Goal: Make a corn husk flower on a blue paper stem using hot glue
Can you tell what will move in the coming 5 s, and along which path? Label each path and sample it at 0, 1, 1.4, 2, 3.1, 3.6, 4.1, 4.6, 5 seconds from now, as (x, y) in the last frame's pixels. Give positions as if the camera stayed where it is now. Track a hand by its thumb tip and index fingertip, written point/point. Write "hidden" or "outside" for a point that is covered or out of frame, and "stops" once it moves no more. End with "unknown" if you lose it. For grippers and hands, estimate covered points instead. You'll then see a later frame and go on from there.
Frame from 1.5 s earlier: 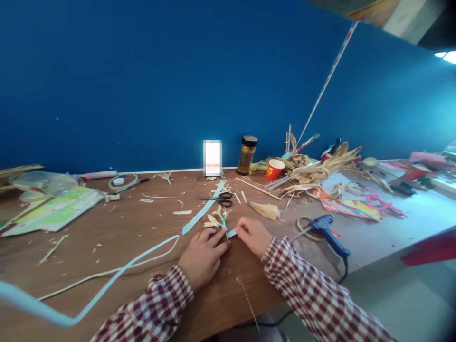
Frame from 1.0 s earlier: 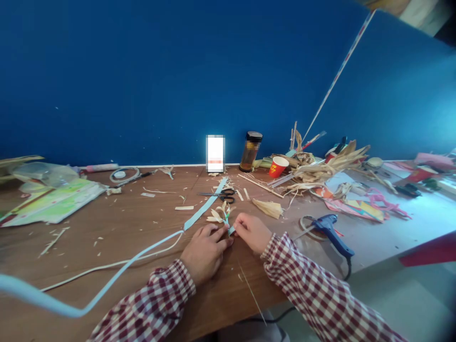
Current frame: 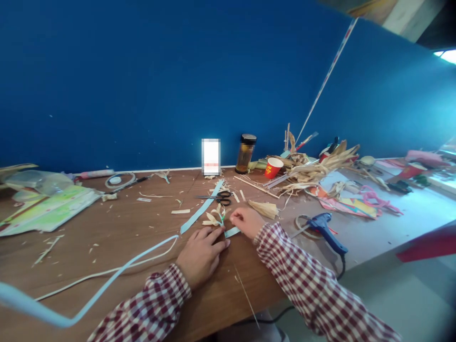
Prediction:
corn husk flower on wire stem with blue paper wrap: (220, 220) (223, 219) (225, 211) (224, 214) (223, 212) (223, 214) (214, 209) (208, 208) (207, 208)
left hand: (218, 251)/(231, 242) (217, 251)/(232, 241) (217, 240)/(226, 233) (228, 224)/(225, 229) (227, 226)/(224, 229) (227, 223)/(224, 231) (220, 217)/(217, 223) (215, 215)/(214, 217) (214, 214)/(215, 217)
right hand: (231, 218)/(231, 221) (223, 226)/(222, 221) (224, 216)/(228, 217) (223, 214)/(226, 216) (226, 213)/(228, 213) (226, 215)/(227, 215) (226, 205)/(221, 211) (221, 212)/(223, 214) (217, 220)/(220, 213)

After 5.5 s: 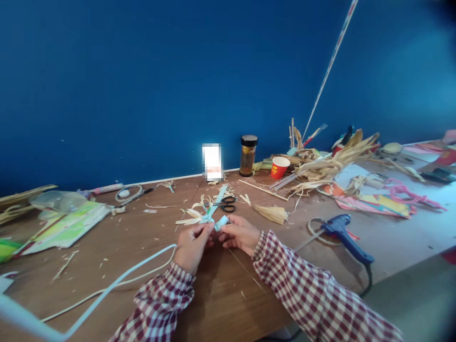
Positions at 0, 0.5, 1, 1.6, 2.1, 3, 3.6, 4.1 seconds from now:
left hand: (215, 225)/(216, 228) (219, 229)/(216, 232) (220, 233)/(217, 234) (218, 234)/(214, 237) (217, 227)/(212, 231) (220, 230)/(216, 232) (217, 228)/(213, 233) (213, 221)/(210, 221)
right hand: (219, 227)/(221, 224) (220, 224)/(224, 225) (221, 224)/(224, 225) (219, 226)/(223, 227) (214, 232)/(220, 230) (215, 233)/(219, 234) (214, 232)/(216, 228) (214, 229)/(215, 226)

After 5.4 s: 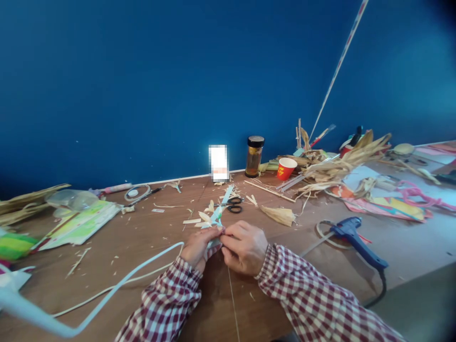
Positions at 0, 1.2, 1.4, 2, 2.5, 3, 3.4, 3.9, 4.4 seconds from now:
corn husk flower on wire stem with blue paper wrap: (216, 221) (228, 222) (228, 221) (230, 216) (229, 219) (229, 222) (230, 219) (229, 219) (222, 218)
left hand: (224, 229)/(223, 229) (235, 235)/(233, 236) (237, 236)/(233, 238) (221, 226)/(217, 222) (236, 234)/(232, 231) (239, 237)/(233, 240) (233, 230)/(232, 232) (237, 235)/(233, 237) (232, 230)/(227, 231)
right hand: (225, 250)/(219, 245) (228, 224)/(229, 229) (229, 224)/(231, 229) (232, 218)/(235, 224) (230, 220)/(232, 226) (229, 224)/(231, 229) (231, 220)/(232, 224) (230, 222)/(232, 225) (235, 214)/(227, 220)

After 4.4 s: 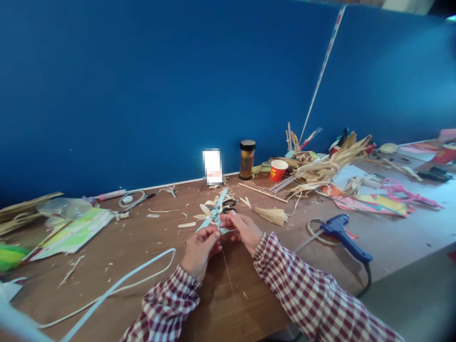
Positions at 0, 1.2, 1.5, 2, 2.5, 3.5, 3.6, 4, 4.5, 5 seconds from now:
corn husk flower on wire stem with blue paper wrap: (215, 220) (200, 219) (196, 217) (189, 220) (185, 222) (204, 220) (203, 220) (205, 219) stops
small corn husk petal sprig: (170, 190) (170, 190) (170, 190) (170, 190) (167, 192) (223, 208) (222, 210) (222, 212) (222, 212) (227, 209)
left hand: (224, 232)/(220, 233) (210, 227)/(208, 229) (206, 226)/(204, 229) (196, 225)/(198, 228) (195, 223)/(196, 229) (212, 228)/(211, 230) (212, 228)/(210, 229) (213, 228)/(208, 229) (213, 228)/(210, 226) (211, 226)/(208, 223)
right hand: (227, 215)/(220, 222) (241, 204)/(243, 203) (240, 182)/(242, 183) (194, 195)/(193, 195) (164, 194)/(167, 191) (213, 218)/(214, 215) (212, 219)/(212, 216) (211, 220)/(212, 216) (210, 221)/(212, 217) (216, 215)/(218, 214)

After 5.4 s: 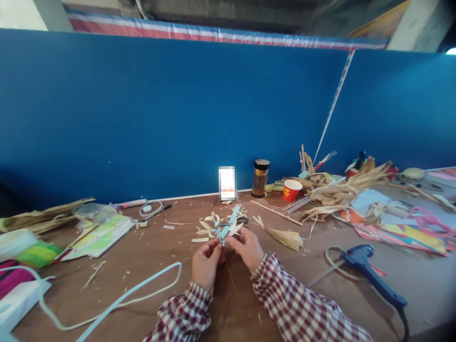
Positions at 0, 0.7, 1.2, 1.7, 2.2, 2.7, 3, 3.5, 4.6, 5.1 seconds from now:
right hand: (227, 238)/(227, 234) (233, 231)/(233, 231) (228, 237)/(227, 234) (226, 241)/(224, 236) (227, 243)/(224, 244) (232, 232)/(231, 232) (227, 239)/(227, 243) (226, 241)/(225, 244) stops

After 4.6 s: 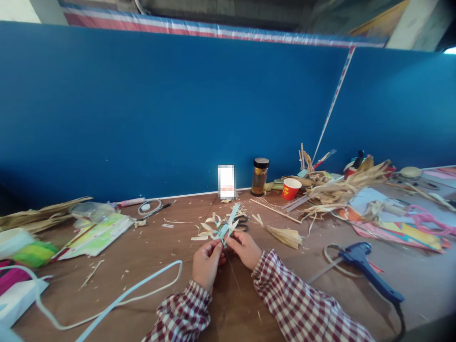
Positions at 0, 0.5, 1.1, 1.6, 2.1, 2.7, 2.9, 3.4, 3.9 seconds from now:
right hand: (225, 238)/(220, 241) (225, 239)/(222, 243) (226, 242)/(224, 241) (224, 243)/(228, 243) (225, 242)/(228, 242) (226, 240)/(230, 241) (226, 240)/(229, 241) (225, 239)/(227, 242) (225, 239)/(225, 242)

